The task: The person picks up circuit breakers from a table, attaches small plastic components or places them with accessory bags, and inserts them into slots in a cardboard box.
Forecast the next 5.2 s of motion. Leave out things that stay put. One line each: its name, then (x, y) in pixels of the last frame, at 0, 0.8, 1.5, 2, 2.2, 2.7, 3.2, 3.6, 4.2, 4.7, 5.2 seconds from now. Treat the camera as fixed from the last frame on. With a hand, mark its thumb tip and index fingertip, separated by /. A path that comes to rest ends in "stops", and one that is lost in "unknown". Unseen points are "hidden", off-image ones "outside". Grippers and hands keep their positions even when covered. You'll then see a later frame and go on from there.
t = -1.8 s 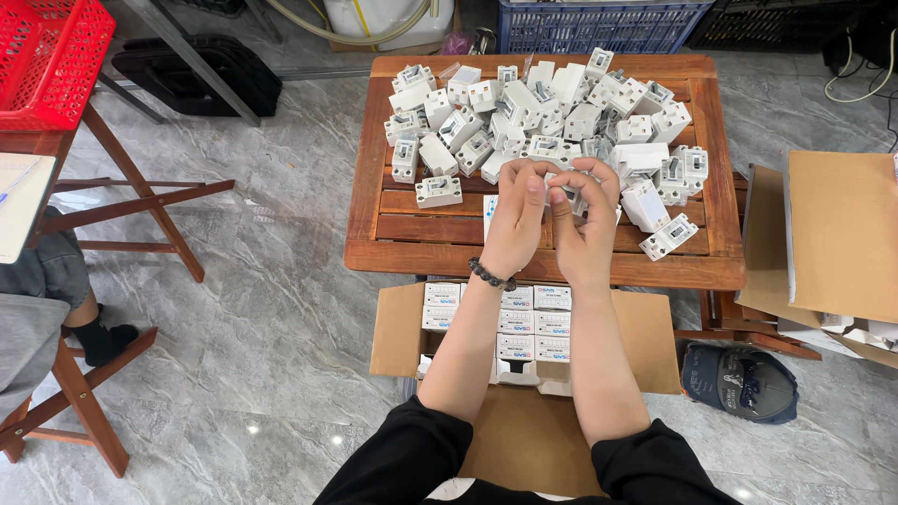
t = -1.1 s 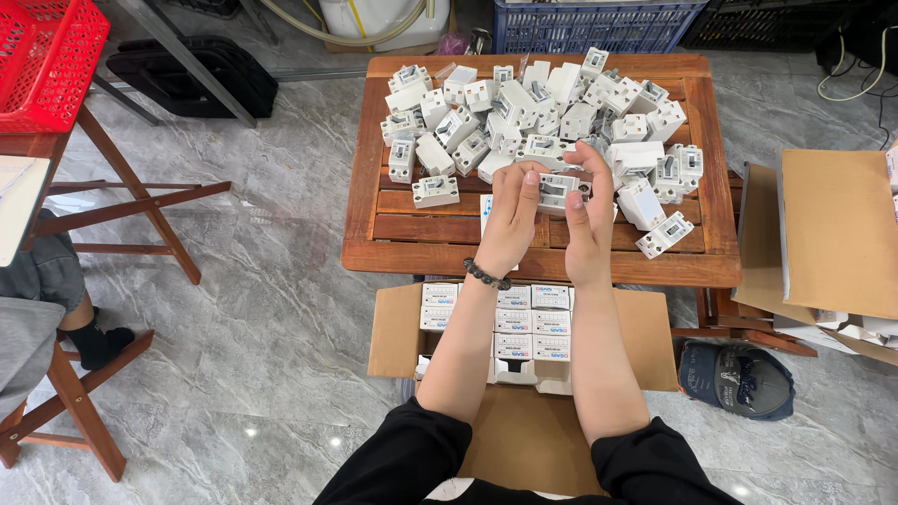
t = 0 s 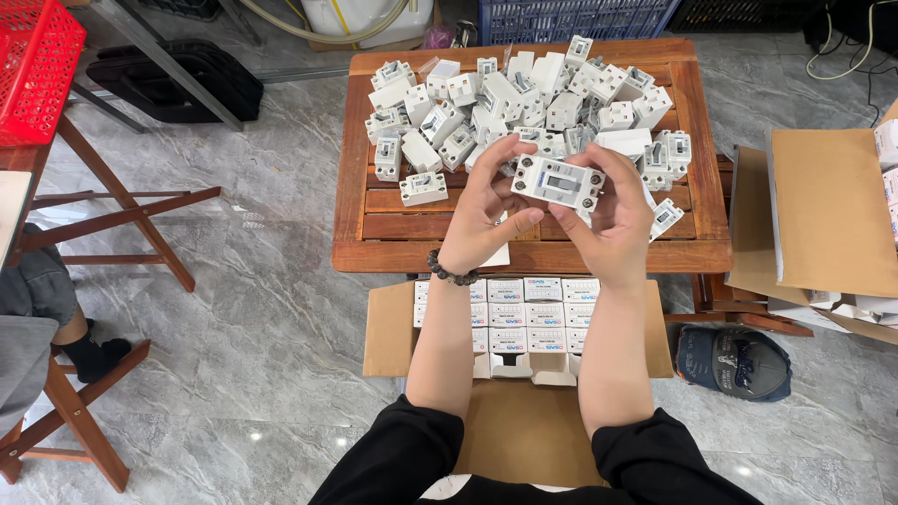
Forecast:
white circuit breaker: (557, 182) (551, 195) (544, 200) (546, 201) (549, 202) (553, 199) (546, 192) (532, 195) (521, 184) (538, 186) (547, 189)
left hand: (538, 210)/(509, 137) (542, 220)/(526, 169) (544, 220)/(524, 179) (546, 221)/(532, 180) (545, 224)/(534, 182) (551, 225)/(544, 164) (539, 216)/(524, 166) (523, 221)/(507, 174) (515, 206)/(484, 162) (549, 209)/(533, 158) (550, 210)/(543, 162)
right hand: (552, 202)/(591, 147) (552, 213)/(581, 164) (540, 223)/(560, 175) (537, 221)/(557, 175) (530, 224)/(553, 174) (537, 219)/(563, 176) (557, 212)/(583, 166) (558, 211)/(571, 167) (547, 201)/(547, 164) (540, 211)/(560, 158) (540, 206)/(557, 163)

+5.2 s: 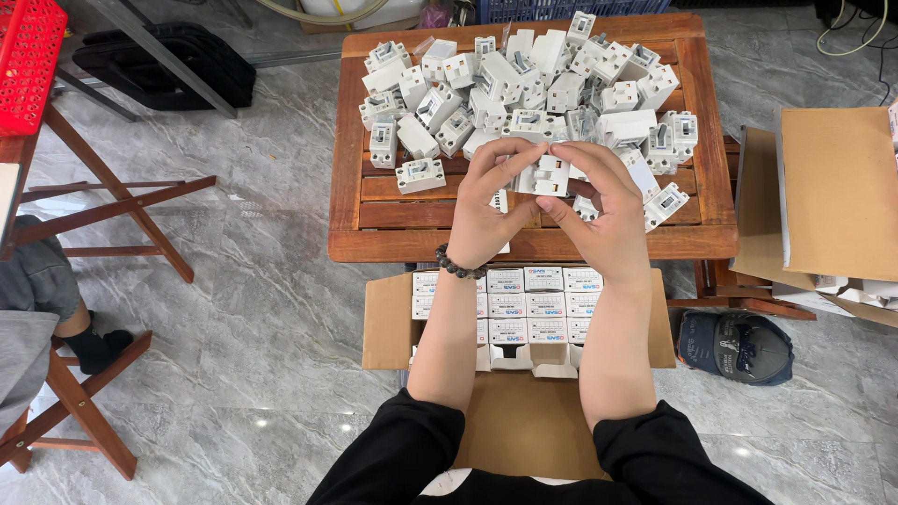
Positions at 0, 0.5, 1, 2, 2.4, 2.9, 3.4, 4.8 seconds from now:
white circuit breaker: (547, 175) (552, 166) (544, 165) (533, 166) (537, 166) (528, 160) (536, 181) (500, 163)
left hand: (550, 198)/(543, 147) (545, 193)/(515, 121) (539, 196)/(517, 144) (533, 190)/(511, 147) (536, 193)/(515, 149) (526, 187)/(503, 150) (525, 182)/(519, 172) (499, 165)/(486, 155)
right hand: (540, 194)/(557, 148) (569, 185)/(585, 141) (577, 177)/(583, 132) (482, 236)/(498, 219) (477, 220)/(504, 204) (520, 200)/(525, 223) (525, 199)/(524, 192) (494, 230)/(503, 202)

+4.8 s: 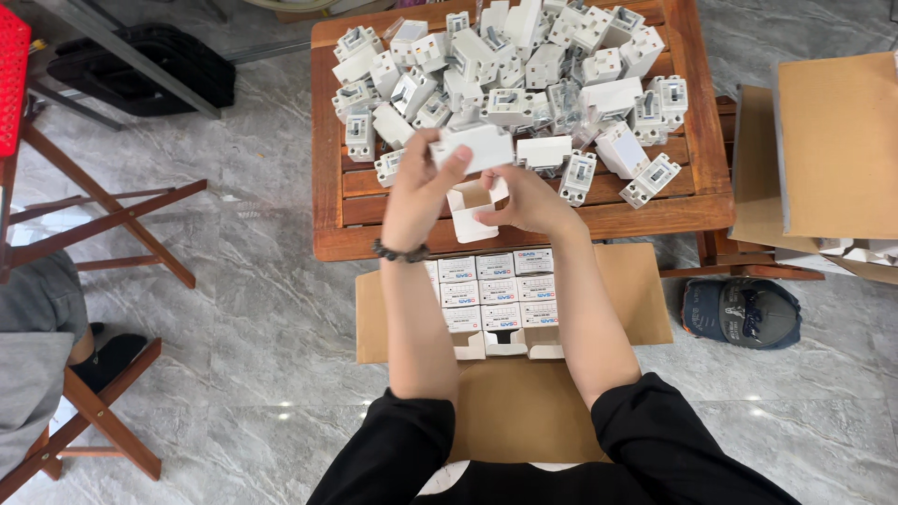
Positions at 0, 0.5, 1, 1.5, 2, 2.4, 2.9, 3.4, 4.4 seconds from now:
white circuit breaker: (473, 149) (475, 168) (486, 180) (486, 193) (454, 174) (460, 182) (456, 184) (453, 177) (457, 138)
small white printed carton: (474, 208) (473, 212) (476, 213) (476, 218) (475, 199) (468, 203) (469, 203) (468, 201) (472, 172)
left hand: (471, 152)/(459, 141) (462, 167)/(463, 148) (476, 187)/(476, 159) (483, 215)/(482, 172) (466, 183)/(447, 152) (474, 193)/(463, 166) (465, 198)/(456, 168) (459, 197)/(453, 167) (449, 122)/(443, 119)
right hand: (476, 218)/(485, 188) (473, 213)/(476, 171) (478, 214)/(480, 175) (481, 220)/(483, 180) (479, 220)/(483, 184) (477, 222)/(479, 180) (477, 221)/(479, 181) (477, 221)/(482, 184) (496, 160)/(493, 142)

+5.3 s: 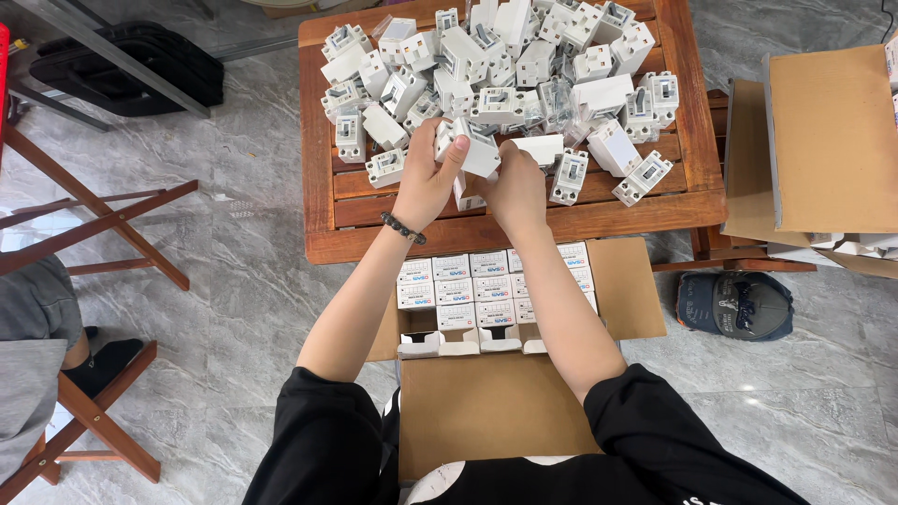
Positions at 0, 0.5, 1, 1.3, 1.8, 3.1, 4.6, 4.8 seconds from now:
white circuit breaker: (467, 147) (457, 156) (454, 174) (455, 182) (457, 184) (457, 194) hidden hidden
small clear bag of screws: hidden hidden hidden hidden hidden (525, 177) (483, 172) (483, 184)
left hand: (461, 132)/(453, 122) (464, 146)/(444, 133) (470, 194)/(450, 160) (464, 196)/(449, 166) (465, 202)/(452, 161) (336, 114)/(334, 116) (452, 158)/(499, 183) (483, 169)/(500, 170)
right hand: (482, 180)/(497, 177) (494, 169)/(491, 161) (493, 175)/(491, 171) (490, 176)/(489, 171) (492, 176)/(490, 171) (505, 189)/(515, 174) (502, 184)/(511, 179) (489, 212)/(498, 193)

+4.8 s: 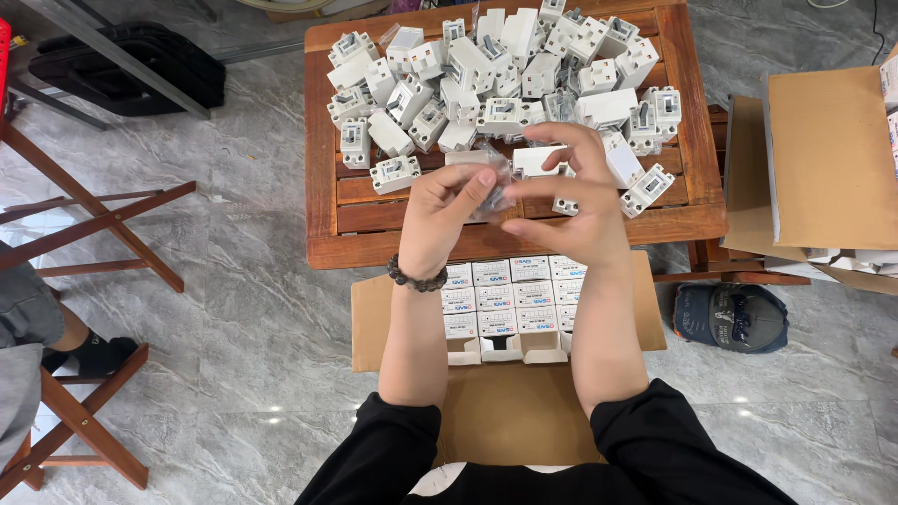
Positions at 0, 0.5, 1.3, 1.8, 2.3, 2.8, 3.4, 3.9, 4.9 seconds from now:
small clear bag of screws: (491, 187) (498, 176) (528, 164) (515, 170) (502, 163) (502, 162) (499, 169) (497, 179) hidden
left hand: (492, 172)/(509, 173) (493, 168)/(511, 163) (508, 199)/(504, 166) (506, 192)/(511, 187) (493, 175)/(492, 168) (494, 189)/(503, 176) (488, 176)/(492, 165) (483, 190)/(481, 160) (475, 190)/(477, 189)
right hand: (498, 214)/(507, 195) (510, 181)/(504, 191) (545, 160)/(530, 170) (529, 161)/(514, 161) (520, 163)/(502, 161) (519, 170)/(506, 166) (519, 165)/(505, 162) (515, 170)/(508, 165) (489, 197)/(493, 188)

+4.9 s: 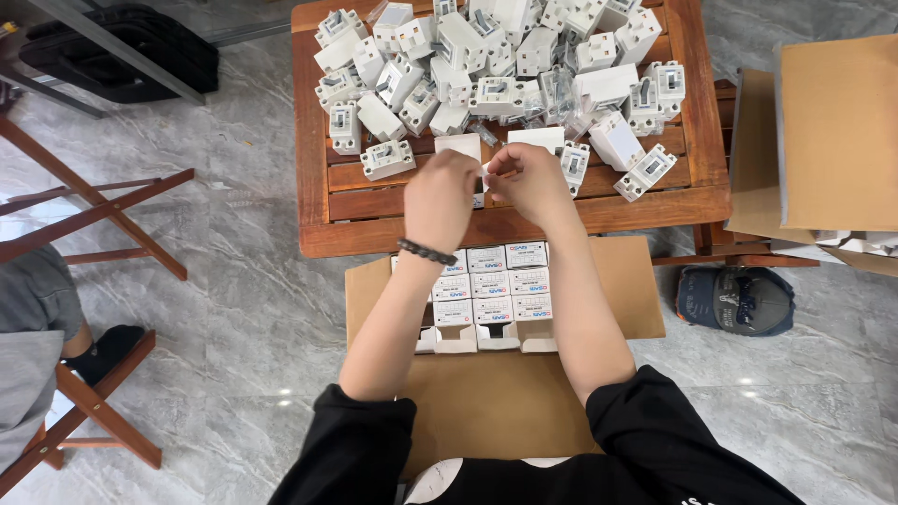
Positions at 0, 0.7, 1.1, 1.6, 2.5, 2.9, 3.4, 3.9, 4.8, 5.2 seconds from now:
small white printed carton: (470, 185) (467, 186) (464, 189) (461, 188) (461, 189) (460, 187) (460, 189) (461, 195) (407, 308) (410, 308)
left hand: (469, 176)/(471, 175) (480, 200)/(470, 184) (487, 211)/(473, 183) (447, 202)/(420, 162) (446, 192)/(454, 183) (444, 195)/(453, 187) (446, 194)/(453, 189) (460, 210)/(453, 193) (405, 308)/(421, 290) (424, 350)/(423, 320)
right hand: (484, 183)/(489, 174) (486, 182)/(493, 169) (491, 183)/(492, 164) (495, 183)/(477, 176) (476, 192)/(483, 164) (480, 199)/(477, 179) (480, 195)/(475, 182) (477, 220)/(481, 204) (523, 211)/(529, 164) (492, 252)/(488, 199)

